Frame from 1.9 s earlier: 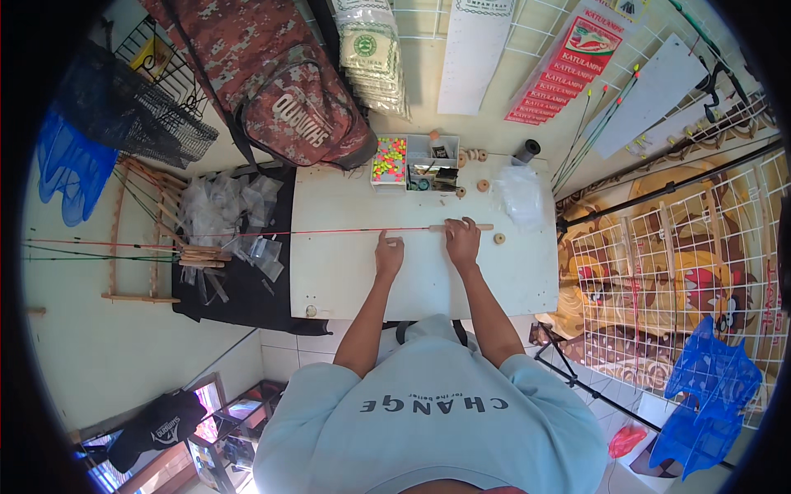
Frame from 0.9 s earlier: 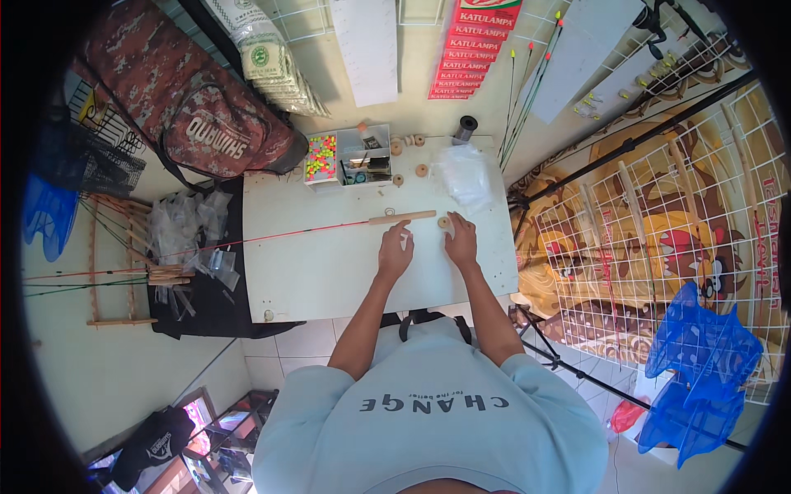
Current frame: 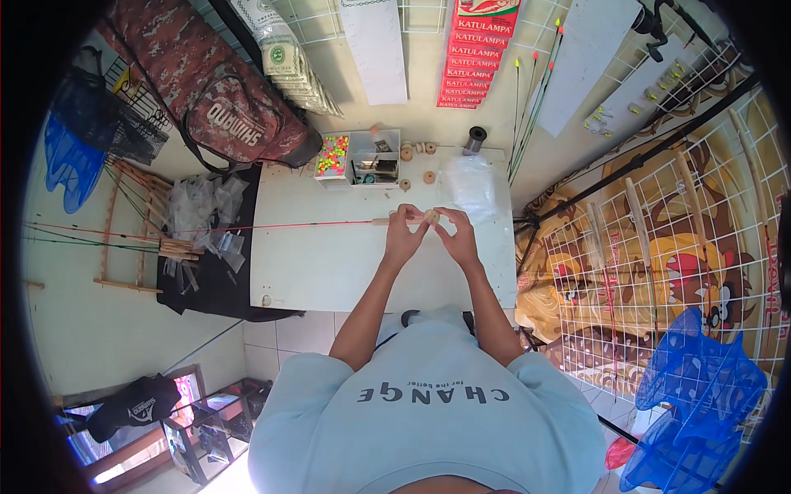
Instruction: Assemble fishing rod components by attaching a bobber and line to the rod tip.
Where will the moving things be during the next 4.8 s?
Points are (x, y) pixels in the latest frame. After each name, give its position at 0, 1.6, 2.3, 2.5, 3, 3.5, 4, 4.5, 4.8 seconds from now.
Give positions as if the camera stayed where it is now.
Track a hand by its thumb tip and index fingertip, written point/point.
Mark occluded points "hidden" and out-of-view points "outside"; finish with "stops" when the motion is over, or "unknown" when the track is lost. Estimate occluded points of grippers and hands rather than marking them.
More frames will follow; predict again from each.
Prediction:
small wooden line spool: (431, 216) (427, 204) (409, 187) (411, 188) (425, 203) (415, 192) (424, 201) (411, 194) (418, 197)
left hand: (430, 223)/(417, 212) (425, 212)/(422, 197) (411, 191)/(408, 181) (413, 194)/(407, 182) (424, 213)/(424, 193) (417, 199)/(412, 184) (422, 211)/(424, 194) (412, 202)/(410, 186) (417, 207)/(418, 190)
right hand: (433, 226)/(437, 210) (443, 217)/(432, 185) (429, 205)/(426, 200) (429, 205)/(425, 200) (435, 197)/(433, 191) (433, 206)/(429, 201) (441, 191)/(436, 186) (441, 182)/(438, 183) (440, 184)/(439, 179)

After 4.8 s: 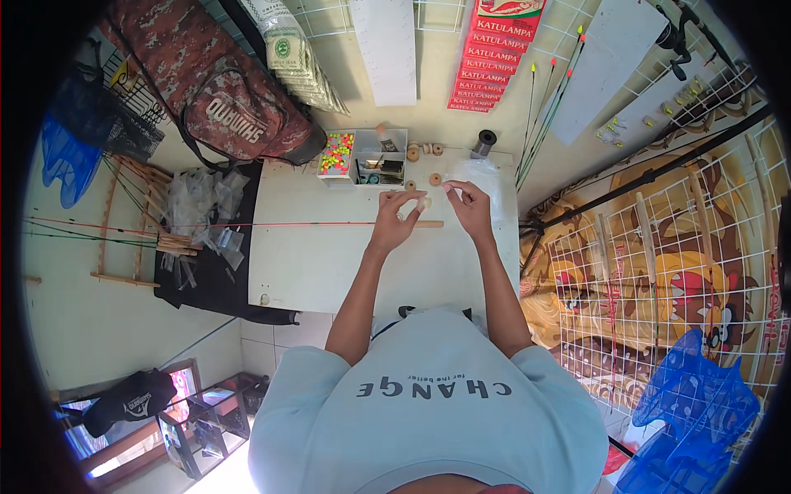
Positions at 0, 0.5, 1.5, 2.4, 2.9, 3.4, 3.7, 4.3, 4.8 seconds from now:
left hand: (423, 212)/(425, 194) (419, 197)/(414, 182) (420, 205)/(415, 189) (421, 202)/(415, 186) (414, 211)/(423, 198) (423, 211)/(427, 201) (433, 203)/(432, 195) (426, 206)/(418, 192) (411, 211)/(419, 199)
right hand: (447, 189)/(446, 183) (432, 210)/(429, 203) (435, 209)/(434, 205) (430, 211)/(430, 207) (433, 211)/(431, 207) (437, 208)/(436, 205) (441, 208)/(440, 201) (431, 214)/(429, 207) (427, 216)/(427, 212)

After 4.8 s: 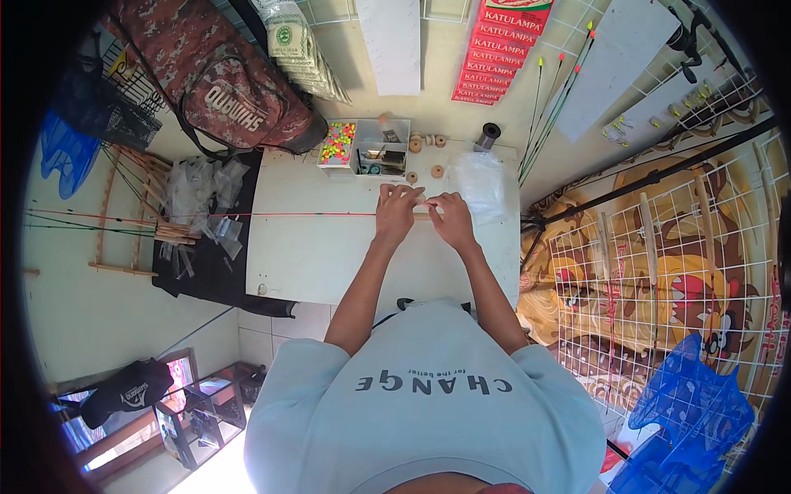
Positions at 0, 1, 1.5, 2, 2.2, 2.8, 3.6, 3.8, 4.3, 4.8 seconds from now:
small wooden line spool: (421, 199) (425, 199) (428, 196) (431, 200) (437, 199) (443, 200) (435, 209) (432, 212) stops
left hand: (412, 203)/(421, 190) (425, 199)/(424, 192) (426, 201)/(425, 186) (425, 202)/(422, 187) (424, 207)/(426, 194) (424, 210)/(425, 206) (419, 213)/(420, 210) (416, 215)/(418, 213) (411, 217)/(414, 215) (408, 221)/(410, 217)
right hand: (428, 208)/(428, 204) (431, 210)/(430, 203) (431, 209)/(432, 203) (436, 211)/(432, 193) (439, 207)/(440, 193) (439, 207)/(438, 190) (434, 219)/(428, 205) (434, 220)/(427, 205) (430, 222)/(422, 206) (426, 222)/(421, 209)

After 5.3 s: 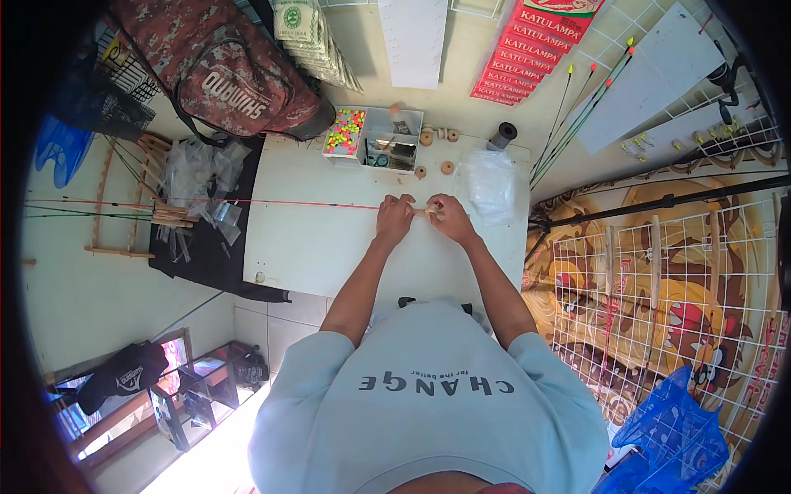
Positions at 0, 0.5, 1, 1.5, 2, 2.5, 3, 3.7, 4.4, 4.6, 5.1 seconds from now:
red fishing rod with wooden handle: (292, 203) (296, 202) (297, 202) (300, 206) (301, 207) (301, 209) (305, 205) stops

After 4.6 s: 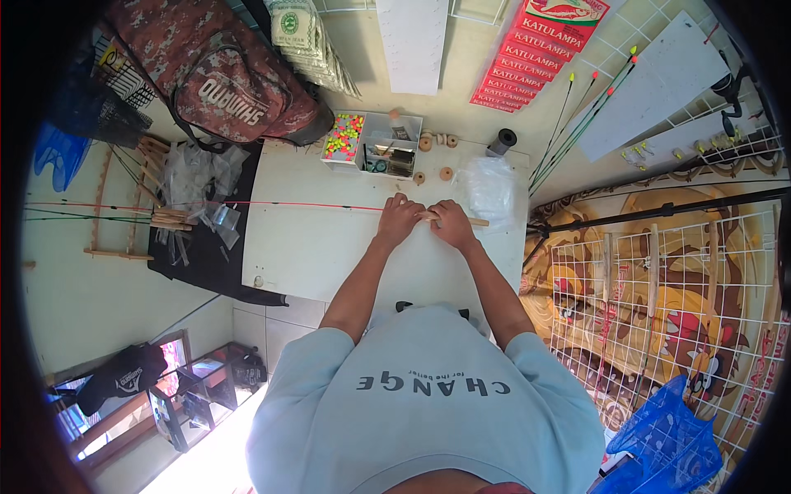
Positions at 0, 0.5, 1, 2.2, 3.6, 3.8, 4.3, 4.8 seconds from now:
red fishing rod with wooden handle: (309, 204) (307, 206) (307, 202) (307, 186) stops
small wooden line spool: (430, 215) (429, 215) (431, 215) (430, 214) (403, 211) (403, 211) (412, 215) (412, 215)
left hand: (421, 219)/(421, 211) (417, 219)/(420, 210) (416, 218)/(421, 212) (419, 218)/(422, 204) (390, 217)/(390, 205) (388, 222)/(388, 215) (393, 229)/(398, 216) (387, 227)/(390, 215)
right hand: (433, 224)/(429, 212) (432, 223)/(430, 211) (434, 224)/(433, 212) (436, 224)/(435, 210) (418, 220)/(421, 204) (415, 224)/(416, 213) (411, 226)/(407, 214) (405, 217)/(408, 217)

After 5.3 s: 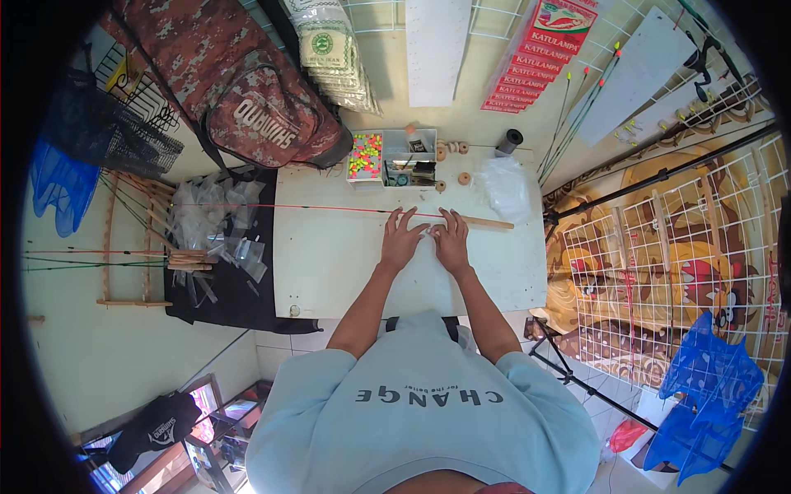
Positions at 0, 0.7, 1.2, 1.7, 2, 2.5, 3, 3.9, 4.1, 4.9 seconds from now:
left hand: (420, 239)/(425, 228) (438, 233)/(437, 228) (441, 214)/(441, 208) (450, 210)/(449, 205) (448, 215)/(448, 207) (451, 213)/(451, 206) (449, 229)/(451, 216) (452, 224)/(456, 216) (457, 222)/(458, 212) (464, 211)/(463, 199)
right hand: (433, 235)/(433, 231) (461, 232)/(463, 226) (479, 213)/(481, 207) (461, 229)/(460, 220) (456, 233)/(454, 214) (454, 235)/(457, 203) (459, 236)/(460, 214) (459, 229)/(459, 207) (462, 224)/(464, 200) (469, 210)/(469, 195)

